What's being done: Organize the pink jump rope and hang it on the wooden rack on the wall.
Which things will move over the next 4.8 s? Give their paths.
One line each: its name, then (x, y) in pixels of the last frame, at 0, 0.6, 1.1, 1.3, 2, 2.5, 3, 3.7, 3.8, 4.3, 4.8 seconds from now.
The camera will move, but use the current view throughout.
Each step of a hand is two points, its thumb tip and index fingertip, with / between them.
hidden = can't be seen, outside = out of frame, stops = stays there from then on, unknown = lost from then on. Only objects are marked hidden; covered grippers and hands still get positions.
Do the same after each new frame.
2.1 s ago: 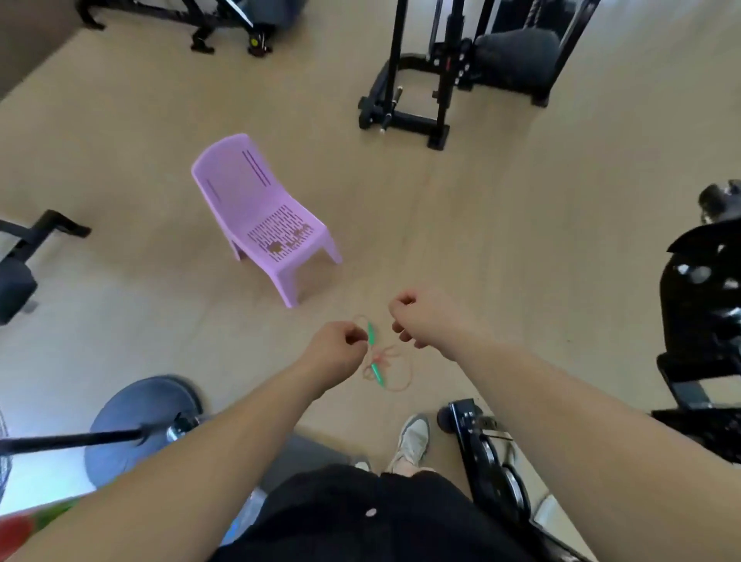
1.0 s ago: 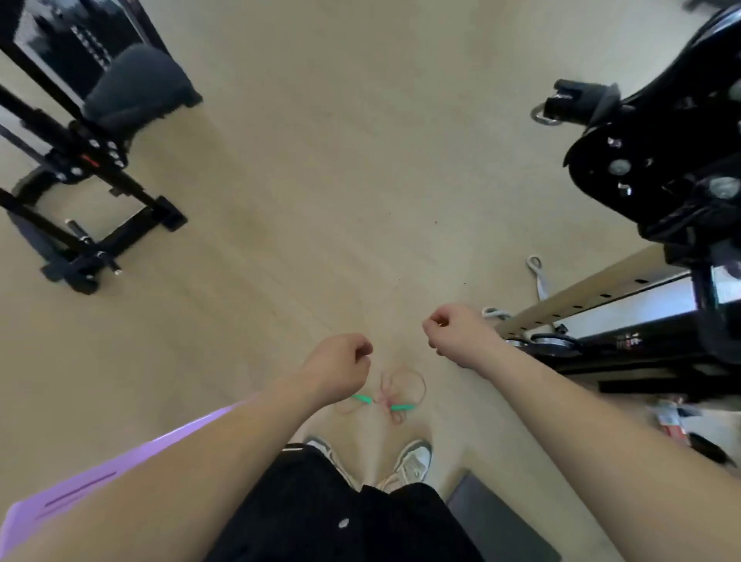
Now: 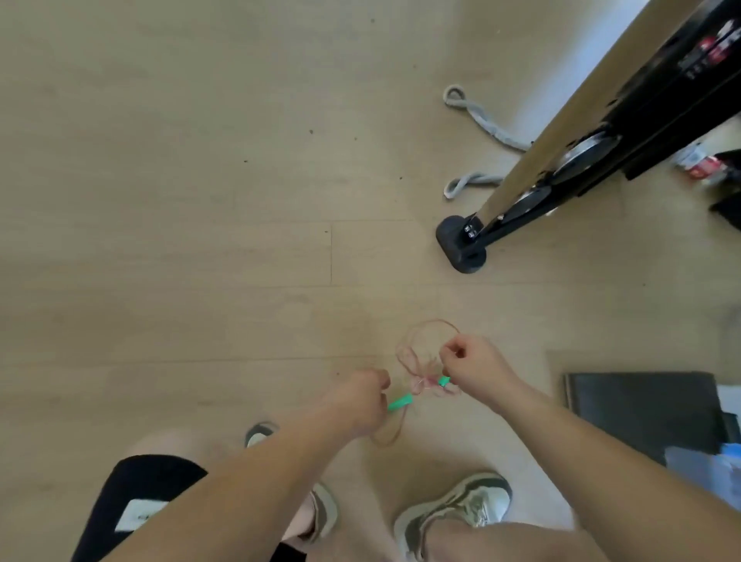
pink jump rope with green handles: (423, 378) (426, 379) (434, 370) (426, 364) (444, 401) (466, 388) (474, 352) (492, 342) (498, 357) (494, 359) (455, 397)
left hand: (381, 396)/(385, 391) (382, 416)/(382, 405) (423, 379)/(416, 377) (416, 339)/(410, 320) (449, 410)/(445, 415) (507, 364)/(521, 381) (500, 357)/(512, 334) (445, 339)/(458, 330) (493, 360)/(507, 315) (433, 392)/(438, 402) (508, 374)/(523, 379)
right hand: (447, 356)/(444, 367) (432, 398)/(429, 404) (414, 418)/(406, 399) (419, 390)/(420, 394) (582, 323)/(565, 317) (523, 353)/(498, 371) (517, 340)/(511, 366) (614, 346)/(587, 360) (571, 353)/(545, 366) (631, 339)/(605, 356) (530, 350)/(505, 342)

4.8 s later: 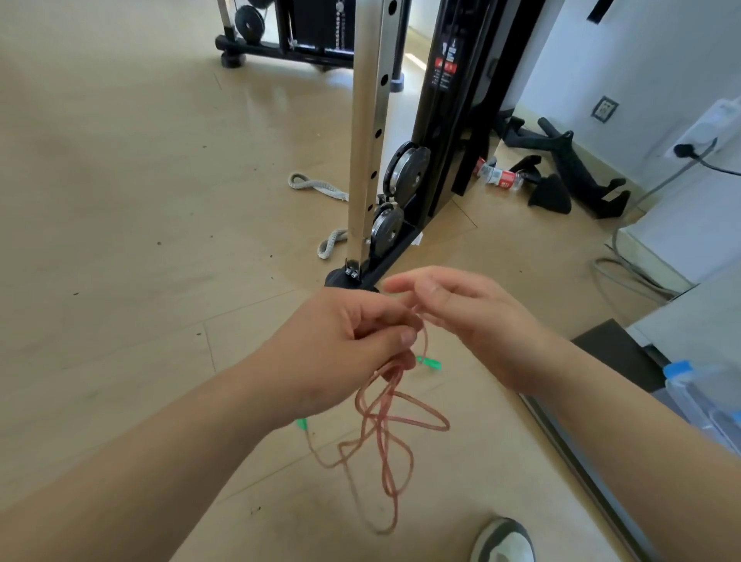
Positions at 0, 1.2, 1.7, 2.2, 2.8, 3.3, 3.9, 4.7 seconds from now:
pink jump rope with green handles: (382, 423) (349, 403) (392, 366) (390, 365) (365, 384) (370, 408) (385, 418) (371, 433)
left hand: (405, 330)/(424, 328) (387, 322)/(382, 363) (360, 316)/(365, 343) (362, 373)/(351, 358) (344, 274)/(364, 284) (399, 314)/(415, 323) (385, 333)/(387, 355) (367, 295)/(387, 315)
right hand: (412, 287)/(387, 297) (415, 290)/(415, 320) (475, 322)/(474, 345) (438, 305)/(440, 329) (502, 275)/(489, 296) (414, 281)/(387, 311) (442, 333)/(426, 297) (409, 298)/(373, 323)

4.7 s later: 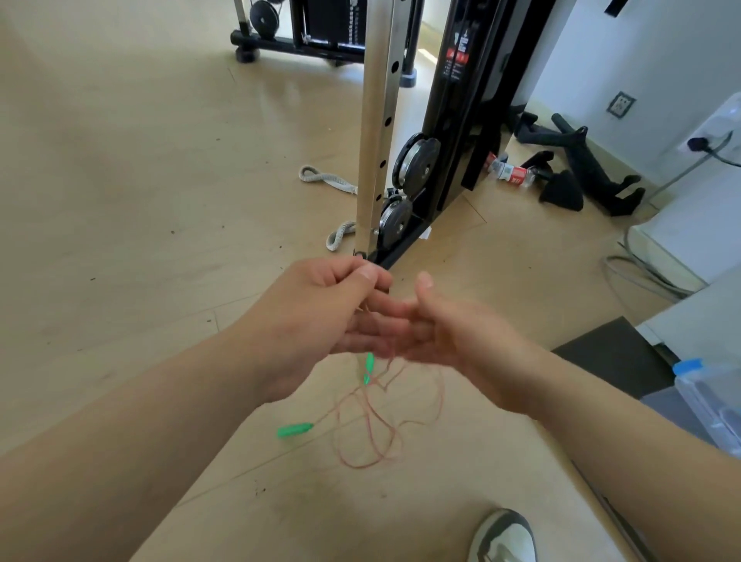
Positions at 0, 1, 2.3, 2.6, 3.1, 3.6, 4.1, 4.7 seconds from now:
pink jump rope with green handles: (373, 406) (358, 416) (397, 404) (386, 408) (395, 406) (365, 405) (374, 407) (400, 364)
left hand: (372, 272)/(391, 292) (315, 285)/(324, 235) (409, 368)/(396, 386) (424, 299)/(417, 317) (404, 359)/(390, 379) (370, 274)/(365, 304) (406, 300)/(402, 333) (389, 337)/(381, 370)
right hand: (413, 276)/(378, 302) (407, 308)/(436, 342) (472, 245)/(449, 247) (418, 277)/(401, 281) (422, 273)/(397, 280) (404, 290)/(389, 313) (408, 298)/(400, 316) (427, 270)/(398, 279)

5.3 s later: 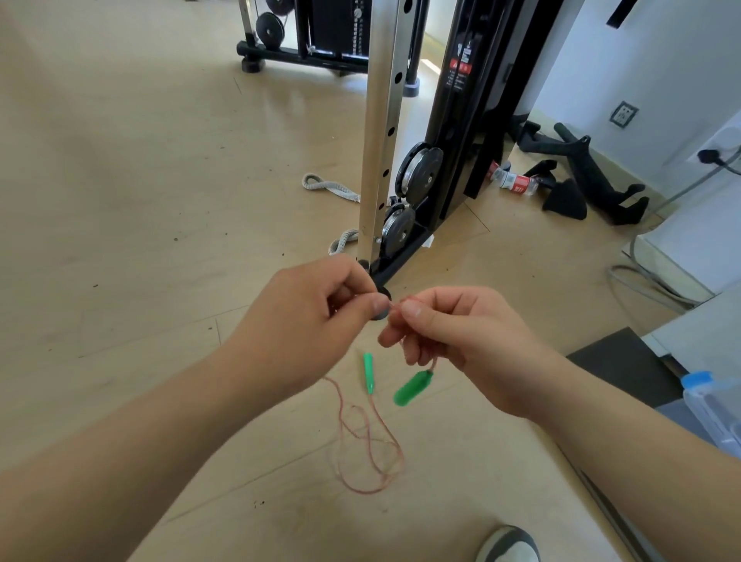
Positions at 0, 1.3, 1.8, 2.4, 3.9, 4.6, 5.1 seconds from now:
pink jump rope with green handles: (382, 400) (388, 374) (421, 374) (384, 381) (397, 344) (421, 335) (403, 351)
left hand: (381, 296)/(375, 308) (363, 296)/(369, 322) (427, 401)/(419, 405) (358, 309)/(367, 339) (367, 281)/(370, 298) (425, 383)/(427, 400) (360, 297)/(365, 316)
right hand: (407, 309)/(393, 327) (399, 330)/(375, 335) (410, 307)/(401, 310) (406, 304)/(382, 314) (404, 312)/(378, 323) (418, 301)/(403, 305) (404, 307)/(372, 324)

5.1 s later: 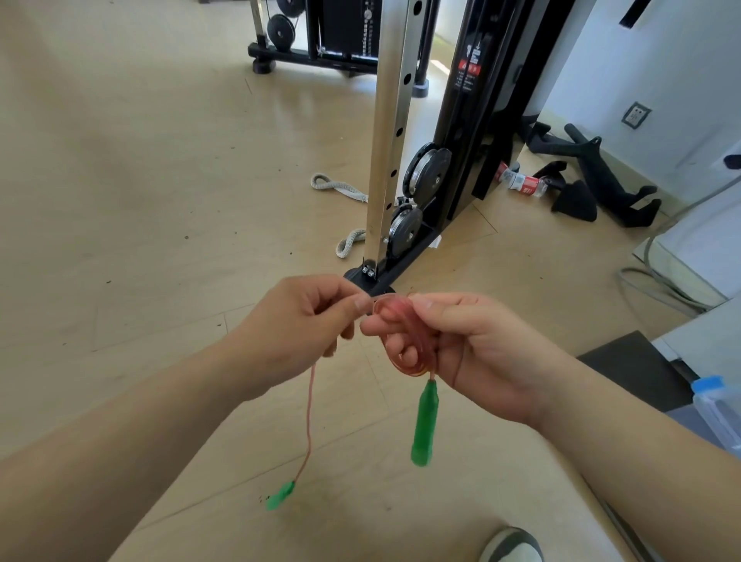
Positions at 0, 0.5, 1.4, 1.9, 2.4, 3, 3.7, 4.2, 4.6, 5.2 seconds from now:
pink jump rope with green handles: (408, 348) (429, 318) (432, 311) (402, 322) (408, 345) (400, 346) (405, 337) (395, 338) (394, 338) (369, 310)
left hand: (366, 294)/(371, 313) (408, 339)/(401, 360) (425, 377)/(435, 389) (371, 306)/(382, 312) (369, 333)/(418, 311) (385, 331)/(389, 319) (380, 322)/(375, 316) (378, 323)/(373, 319) (382, 330)/(399, 324) (348, 296)/(367, 304)
right hand: (409, 305)/(377, 321) (433, 300)/(426, 322) (431, 293)/(414, 291) (406, 308)/(386, 321) (402, 325)/(387, 346) (393, 303)/(387, 326) (404, 296)/(388, 313) (404, 326)/(387, 314) (404, 326)/(388, 322) (411, 350)/(397, 345)

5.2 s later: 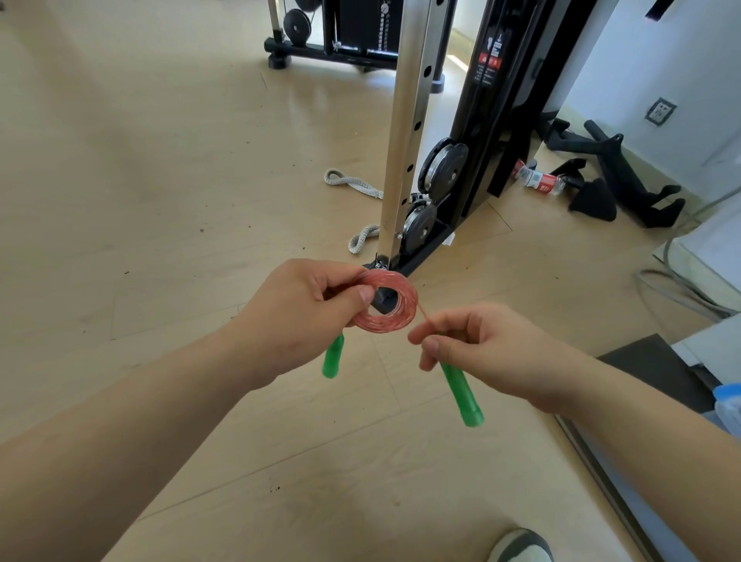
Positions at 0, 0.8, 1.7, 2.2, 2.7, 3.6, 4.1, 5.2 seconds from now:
pink jump rope with green handles: (386, 304) (411, 336) (426, 332) (415, 317) (425, 335) (428, 343) (406, 358) (423, 346)
left hand: (365, 288)/(384, 297) (397, 325)/(415, 339) (410, 318)/(435, 324) (393, 304)/(414, 313) (408, 319)/(431, 325) (372, 306)/(380, 310) (360, 275)/(369, 271) (408, 305)/(421, 319)
right hand: (428, 345)/(413, 340) (456, 289)/(455, 282) (422, 333)/(409, 311) (461, 338)/(446, 329) (458, 365)/(411, 316) (434, 319)/(445, 348) (409, 325)/(410, 356) (425, 312)/(423, 332)

